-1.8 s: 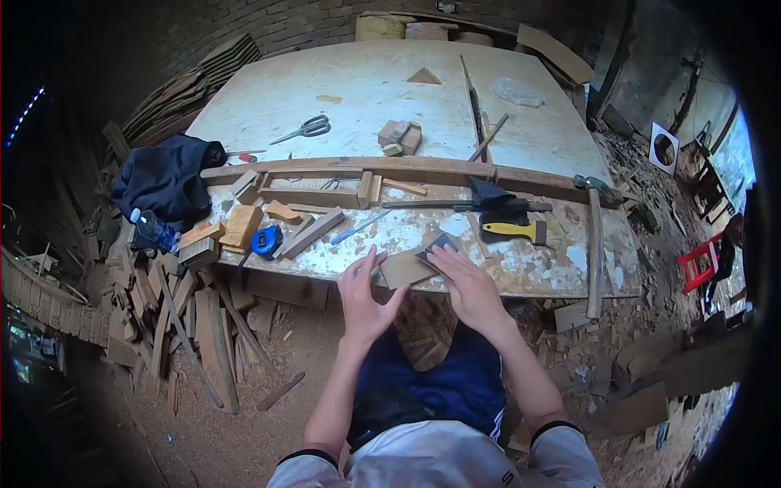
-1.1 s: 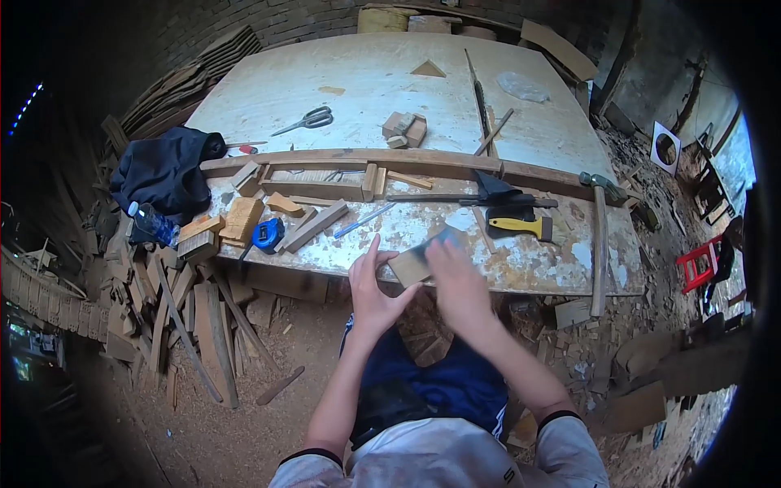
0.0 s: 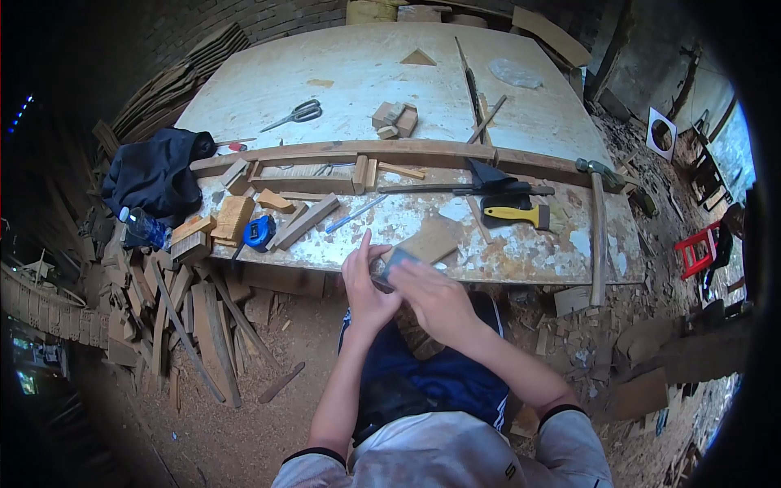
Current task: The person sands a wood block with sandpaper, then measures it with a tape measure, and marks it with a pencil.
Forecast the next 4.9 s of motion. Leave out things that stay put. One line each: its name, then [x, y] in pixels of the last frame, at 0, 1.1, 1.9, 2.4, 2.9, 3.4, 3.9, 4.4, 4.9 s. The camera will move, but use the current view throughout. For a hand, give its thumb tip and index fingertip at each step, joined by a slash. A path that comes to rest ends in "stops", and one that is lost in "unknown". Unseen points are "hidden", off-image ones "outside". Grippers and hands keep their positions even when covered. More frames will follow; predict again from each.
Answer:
folded blue-gray sandpaper: [395, 265] [408, 262] [402, 252] [400, 252] [402, 255] [429, 233] [436, 216] [422, 224] [425, 233]
right hand: [409, 294]/[394, 279] [420, 287]/[412, 268] [415, 274]/[403, 257] [405, 280]/[396, 264] [409, 280]/[398, 264] [422, 267]/[414, 250] [433, 252]/[424, 234] [424, 252]/[421, 234] [428, 261]/[422, 244]

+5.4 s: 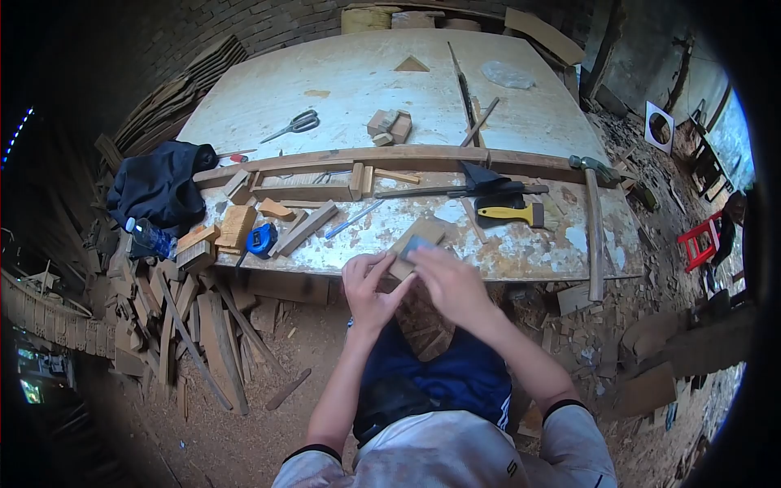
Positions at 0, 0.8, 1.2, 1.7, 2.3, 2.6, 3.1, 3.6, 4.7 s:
flat rectangular wood block: [415, 244] [411, 230] [407, 235] [403, 236] [402, 239] [393, 248] [402, 241] [407, 237] [419, 233]
folded blue-gray sandpaper: [417, 249] [381, 242] [426, 197] [413, 202] [415, 200] [400, 216] [417, 201] [425, 194] [456, 213]
left hand: [410, 276]/[391, 256] [394, 256]/[390, 251] [399, 253]/[395, 250] [397, 251]/[391, 249] [397, 252]/[392, 249] [396, 254]/[390, 250] [398, 252]/[391, 248] stops
right hand: [421, 271]/[414, 257] [391, 272]/[379, 257] [427, 225]/[422, 207] [416, 232]/[409, 217] [411, 232]/[406, 215] [398, 252]/[391, 235] [412, 229]/[407, 214] [423, 220]/[419, 203] [445, 220]/[445, 204]

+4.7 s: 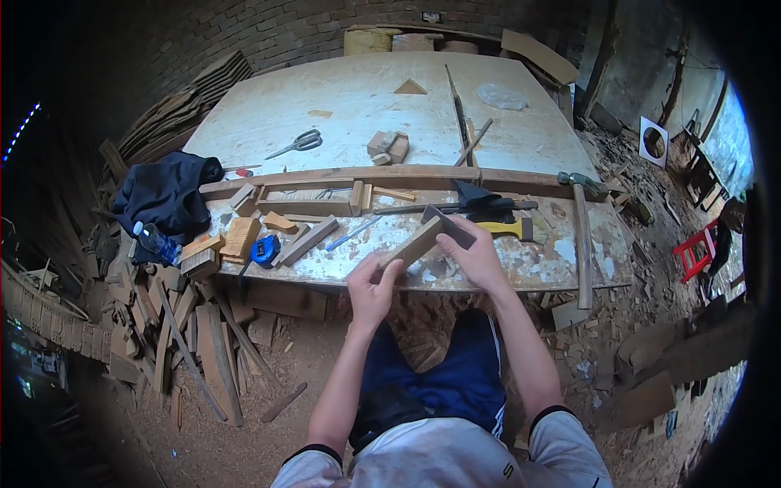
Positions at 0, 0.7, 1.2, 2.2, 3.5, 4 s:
flat rectangular wood block: [414, 245] [417, 249] [440, 237] [459, 230] [454, 230] [450, 230]
folded blue-gray sandpaper: [448, 227] [419, 213] [447, 212] [455, 198] [447, 203] [448, 202]
left hand: [398, 262]/[396, 256] [427, 251]/[423, 250] [452, 239]/[446, 241] [463, 230]/[458, 227] [459, 231]/[454, 233] [454, 232]/[448, 234]
right hand: [438, 233]/[438, 219] [420, 241]/[410, 221] [450, 237]/[444, 214] [467, 208]/[464, 197] [462, 210]/[457, 197] [457, 215]/[457, 198]

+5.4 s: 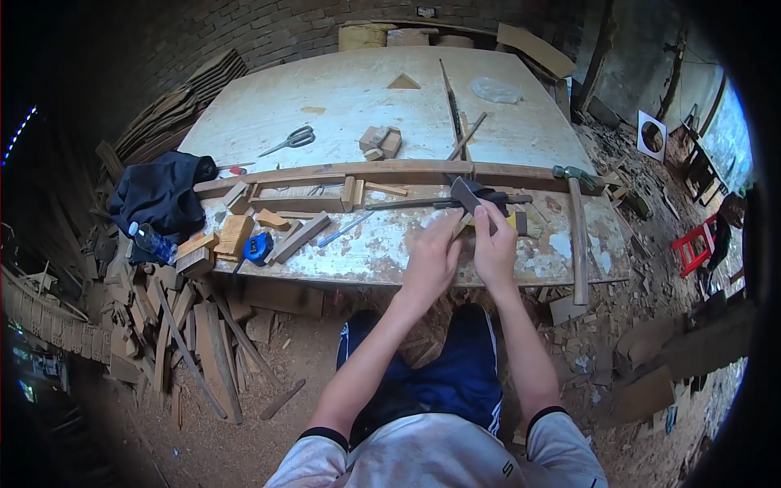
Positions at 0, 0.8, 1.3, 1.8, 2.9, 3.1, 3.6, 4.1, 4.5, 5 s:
flat rectangular wood block: [463, 224] [406, 261] [406, 253] [408, 249] [401, 256] [404, 252] [406, 251] [406, 252] [396, 258] [399, 254]
folded blue-gray sandpaper: [469, 199] [446, 224] [401, 253] [392, 256] [416, 229] [395, 247] [394, 252] [395, 255] [413, 235] [423, 232]
left hand: [461, 231]/[464, 206] [405, 276]/[378, 228] [398, 278]/[358, 227] [397, 273]/[360, 226] [400, 273]/[359, 225] stops
right hand: [479, 206]/[475, 200] [445, 248]/[443, 232] [404, 276]/[397, 258] [399, 276]/[392, 263] [417, 253]/[414, 235] [404, 263]/[400, 251] [404, 270]/[396, 257] [410, 270]/[401, 259] [407, 261]/[400, 250] [418, 252]/[414, 247]

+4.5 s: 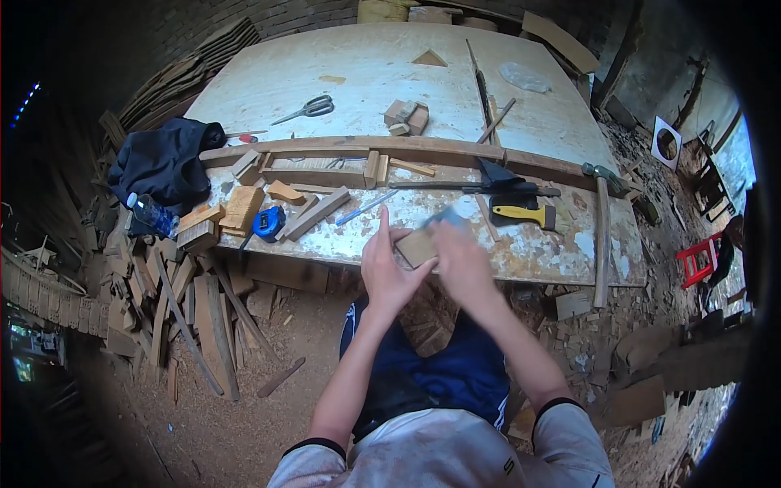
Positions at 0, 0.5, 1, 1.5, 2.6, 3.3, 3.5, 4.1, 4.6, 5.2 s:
folded blue-gray sandpaper: [444, 221] [454, 218] [452, 226] [450, 224] [411, 252] [435, 234] [446, 211] [474, 223] [457, 219] [444, 238]
left hand: [429, 257]/[382, 204] [429, 258]/[382, 202] [431, 260]/[382, 204] [432, 261]/[381, 203] [424, 260]/[380, 206] [430, 259]/[377, 204] [428, 258]/[381, 206] [429, 253]/[412, 229] [435, 256]/[416, 226] [433, 263]/[402, 214]
right hand: [435, 248]/[428, 235] [447, 239]/[442, 233] [440, 249]/[435, 234] [442, 248]/[440, 234] [416, 266]/[412, 262] [433, 253]/[427, 244] [444, 230]/[441, 224] [484, 241]/[480, 230] [450, 242]/[447, 223] [440, 260]/[434, 241]

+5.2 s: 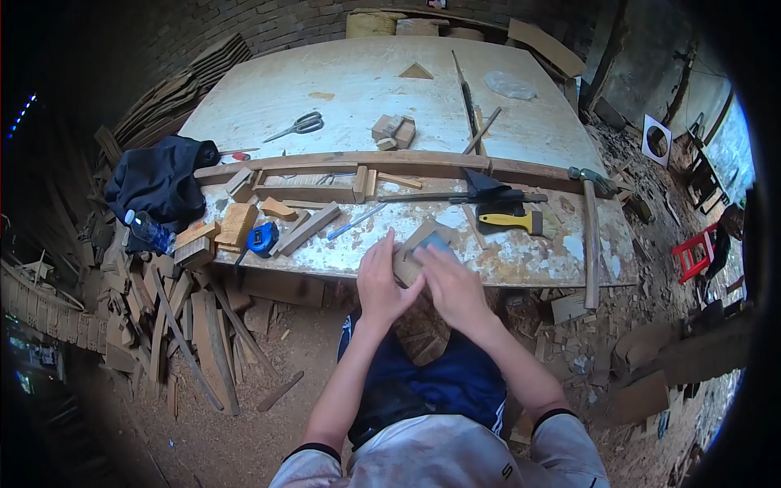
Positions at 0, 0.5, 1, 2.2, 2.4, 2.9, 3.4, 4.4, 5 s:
flat rectangular wood block: [422, 249] [420, 257] [422, 255] [427, 253] [426, 255] [426, 254] [426, 253] [423, 259] [416, 265]
folded blue-gray sandpaper: [431, 248] [437, 237] [436, 242] [456, 238] [450, 238] [449, 237] [447, 242] [432, 233] [425, 244]
left hand: [422, 272]/[390, 227] [426, 278]/[390, 220] [427, 280]/[388, 221] [432, 283]/[382, 219] stops
right hand: [428, 269]/[421, 251] [438, 259]/[427, 242] [432, 267]/[427, 250] [449, 259]/[446, 245] [456, 254]/[452, 241] [461, 251]/[457, 239] [457, 260]/[453, 251] [440, 246]/[437, 238] [430, 260]/[429, 255]

